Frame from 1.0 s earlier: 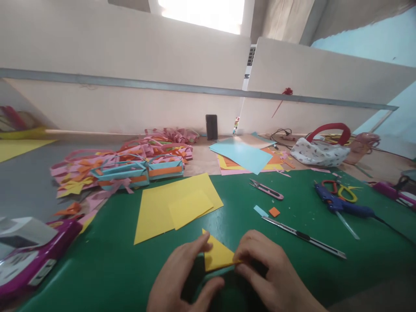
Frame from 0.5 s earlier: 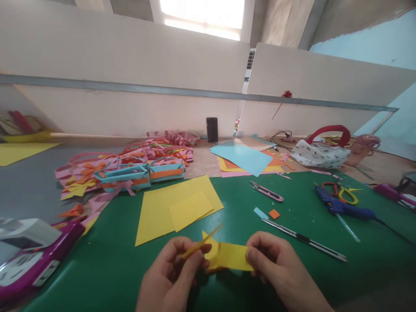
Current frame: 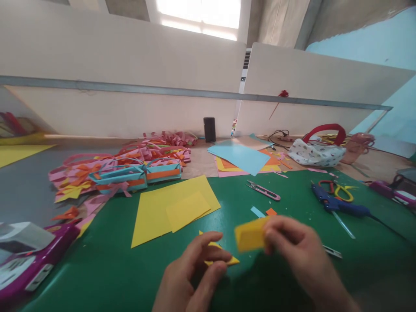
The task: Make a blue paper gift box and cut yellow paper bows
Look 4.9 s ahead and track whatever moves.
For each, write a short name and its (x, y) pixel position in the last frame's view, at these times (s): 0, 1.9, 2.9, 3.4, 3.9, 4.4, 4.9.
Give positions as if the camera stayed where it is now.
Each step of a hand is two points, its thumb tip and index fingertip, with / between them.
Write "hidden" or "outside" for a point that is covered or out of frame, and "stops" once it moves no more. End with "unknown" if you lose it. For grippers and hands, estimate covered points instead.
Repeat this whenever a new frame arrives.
folded yellow paper square: (218, 254) (225, 253) (208, 203) (205, 207) (207, 195) (210, 200) (211, 199)
yellow paper strip: (252, 235) (283, 205) stops
right hand: (266, 227)/(266, 232) (236, 246)/(236, 245) (240, 181)/(236, 186) (218, 200)/(211, 203) (215, 194)/(216, 199) (216, 194)/(221, 200) (217, 197)/(221, 198)

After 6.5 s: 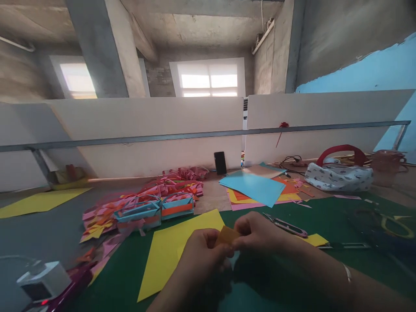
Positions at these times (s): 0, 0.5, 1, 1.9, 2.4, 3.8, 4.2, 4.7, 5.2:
folded yellow paper square: (227, 237) (233, 238) (228, 236) (226, 235) (228, 233) (227, 235) (223, 229) (228, 230) (231, 242)
left hand: (234, 247)/(234, 247) (234, 252)/(237, 244) (223, 222)/(230, 237) (222, 230)/(222, 223) (219, 235)/(221, 222) (216, 229)/(227, 225) (226, 236)/(221, 218) (225, 230)/(228, 230) (231, 230)/(237, 239)
right hand: (233, 251)/(238, 247) (244, 244)/(237, 244) (239, 230)/(238, 233) (233, 236)/(228, 230) (237, 228)/(228, 224) (236, 230)/(225, 232) (231, 217)/(227, 228) (230, 230)/(233, 236) (231, 231)/(232, 236)

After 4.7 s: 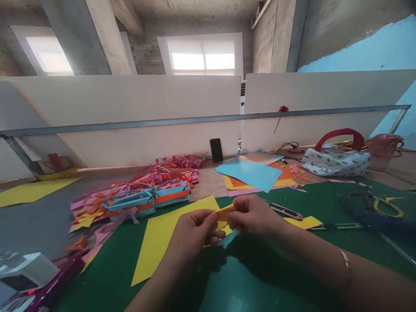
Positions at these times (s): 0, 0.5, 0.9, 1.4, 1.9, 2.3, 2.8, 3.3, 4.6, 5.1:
folded yellow paper square: (224, 216) (226, 228) (230, 222) (221, 220) (224, 224) (224, 223) (223, 219) (222, 223) (220, 216) (229, 224)
left hand: (220, 216)/(223, 216) (227, 216)/(233, 224) (223, 215)/(225, 217) (223, 216)/(222, 219) (224, 220)/(226, 222) (223, 219)/(225, 223) (223, 221)/(220, 212) (214, 223)/(224, 221) (225, 223)/(225, 218) (233, 219)/(232, 224)
right hand: (226, 216)/(229, 221) (226, 217)/(227, 222) (228, 213)/(233, 218) (226, 214)/(224, 214) (226, 215)/(222, 213) (225, 212)/(223, 210) (232, 217)/(227, 211) (225, 213)/(224, 212) (226, 217)/(221, 217) (227, 212)/(227, 218)

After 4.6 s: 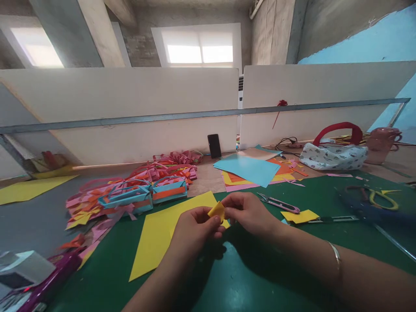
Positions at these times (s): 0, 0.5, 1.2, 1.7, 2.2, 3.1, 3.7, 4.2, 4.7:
folded yellow paper square: (217, 211) (226, 219) (219, 211) (214, 206) (216, 218) (209, 211) (214, 214) (209, 209) (209, 208)
scissors with red and yellow handles: (376, 197) (376, 197) (376, 197) (376, 197) (376, 197) (376, 197) (317, 173) (261, 151) (238, 212)
left hand: (222, 218)/(223, 214) (230, 215)/(230, 219) (219, 206)/(220, 209) (217, 214)/(210, 202) (227, 223)/(222, 222) (224, 215)/(217, 208) (227, 218)/(216, 215) (217, 209)/(213, 209) (218, 208)/(215, 206)
right hand: (223, 212)/(218, 212) (224, 207)/(224, 213) (221, 210)/(223, 211) (227, 205)/(219, 194) (226, 214)/(219, 209) (284, 207)/(282, 199) unknown

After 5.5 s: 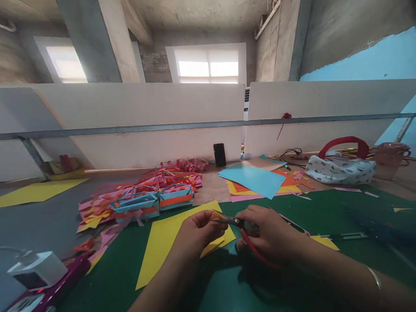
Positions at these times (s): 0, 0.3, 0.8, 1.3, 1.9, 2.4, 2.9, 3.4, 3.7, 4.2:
folded yellow paper square: (218, 218) (218, 218) (218, 220) (221, 222) (221, 224) (221, 221) (225, 229) (226, 232) (225, 232) (230, 242)
left hand: (227, 218)/(223, 219) (227, 219)/(223, 220) (228, 219)/(225, 221) (229, 224)/(226, 225) (228, 227)/(225, 228) (229, 227)/(229, 225) (230, 235)/(231, 232) (230, 235)/(229, 237) (229, 237)/(229, 238) (231, 242)/(230, 240)
right hand: (237, 245)/(233, 227) (238, 243)/(237, 231) (236, 245)/(244, 238) (241, 243)/(247, 235) (244, 244)/(255, 237) (244, 246)/(247, 234) (242, 251)/(243, 235) (242, 252)/(247, 237) (243, 250)/(250, 240) (239, 240)/(247, 233)

